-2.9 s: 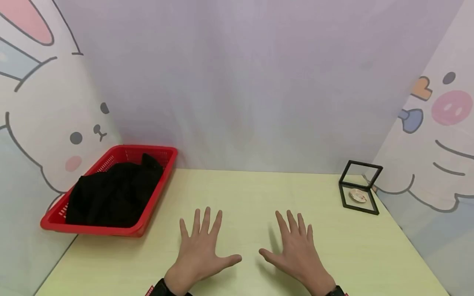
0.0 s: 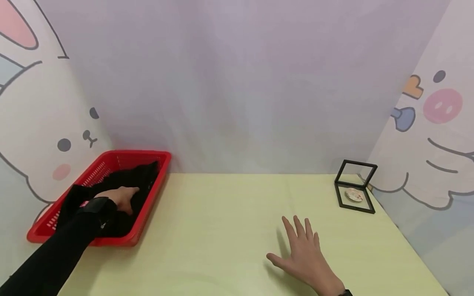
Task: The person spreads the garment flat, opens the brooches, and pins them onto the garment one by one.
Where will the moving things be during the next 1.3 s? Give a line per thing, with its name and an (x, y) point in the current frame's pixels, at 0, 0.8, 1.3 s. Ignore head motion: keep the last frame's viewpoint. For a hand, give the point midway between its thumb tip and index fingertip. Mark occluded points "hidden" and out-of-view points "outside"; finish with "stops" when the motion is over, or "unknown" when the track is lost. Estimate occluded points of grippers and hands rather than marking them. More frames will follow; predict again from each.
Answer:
black button-up shirt: (122, 185) (124, 199) (137, 172)
left hand: (139, 201) (128, 176) (146, 143)

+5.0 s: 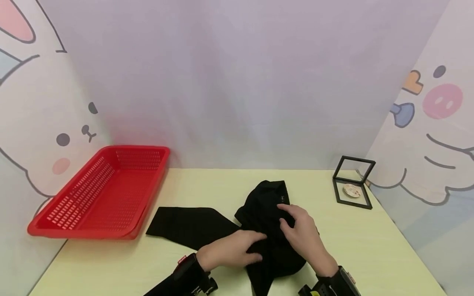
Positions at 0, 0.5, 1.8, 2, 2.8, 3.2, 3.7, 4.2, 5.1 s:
left hand: (266, 245) (241, 259) (235, 205) (237, 201) (249, 211) (244, 222) (245, 235) (216, 215) (231, 247)
right hand: (281, 211) (290, 211) (287, 206) (284, 207) (277, 205) (295, 203) (274, 237) (298, 225) (320, 220)

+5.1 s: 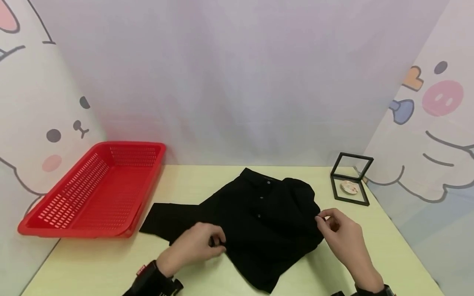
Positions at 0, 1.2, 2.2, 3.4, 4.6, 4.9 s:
black button-up shirt: (261, 226) (260, 218) (255, 217) (258, 223) (259, 223) (257, 232)
left hand: (228, 245) (226, 236) (189, 198) (206, 259) (174, 209) (185, 229)
right hand: (318, 218) (319, 224) (315, 213) (317, 253) (329, 196) (319, 206)

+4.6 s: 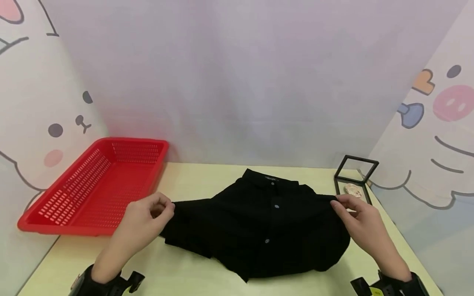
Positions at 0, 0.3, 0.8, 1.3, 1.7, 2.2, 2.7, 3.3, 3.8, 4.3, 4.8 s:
black button-up shirt: (263, 226) (261, 234) (258, 235) (249, 229) (246, 227) (252, 229) stops
left hand: (177, 209) (187, 229) (201, 238) (202, 242) (199, 241) (200, 229) (199, 224) (222, 215) (237, 214) (213, 206) (195, 224)
right hand: (335, 200) (324, 210) (306, 225) (288, 210) (288, 205) (319, 224) unknown

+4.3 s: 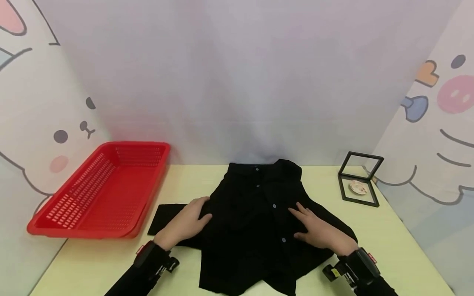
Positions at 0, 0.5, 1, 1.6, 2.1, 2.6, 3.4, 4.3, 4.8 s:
left hand: (215, 207) (198, 224) (193, 220) (208, 227) (209, 240) (205, 236) (207, 226) (215, 237) (210, 238)
right hand: (293, 222) (305, 230) (323, 245) (302, 240) (312, 218) (313, 228) (309, 215) (310, 208) (321, 216)

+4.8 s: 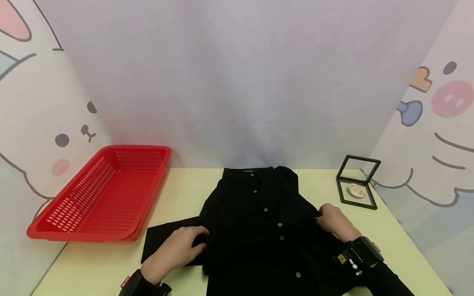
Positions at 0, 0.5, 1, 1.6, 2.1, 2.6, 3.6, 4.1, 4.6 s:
left hand: (210, 241) (201, 239) (202, 240) stops
right hand: (320, 219) (341, 192) (317, 188) (328, 212) (345, 213) (389, 195) (342, 229) (356, 240) (341, 216)

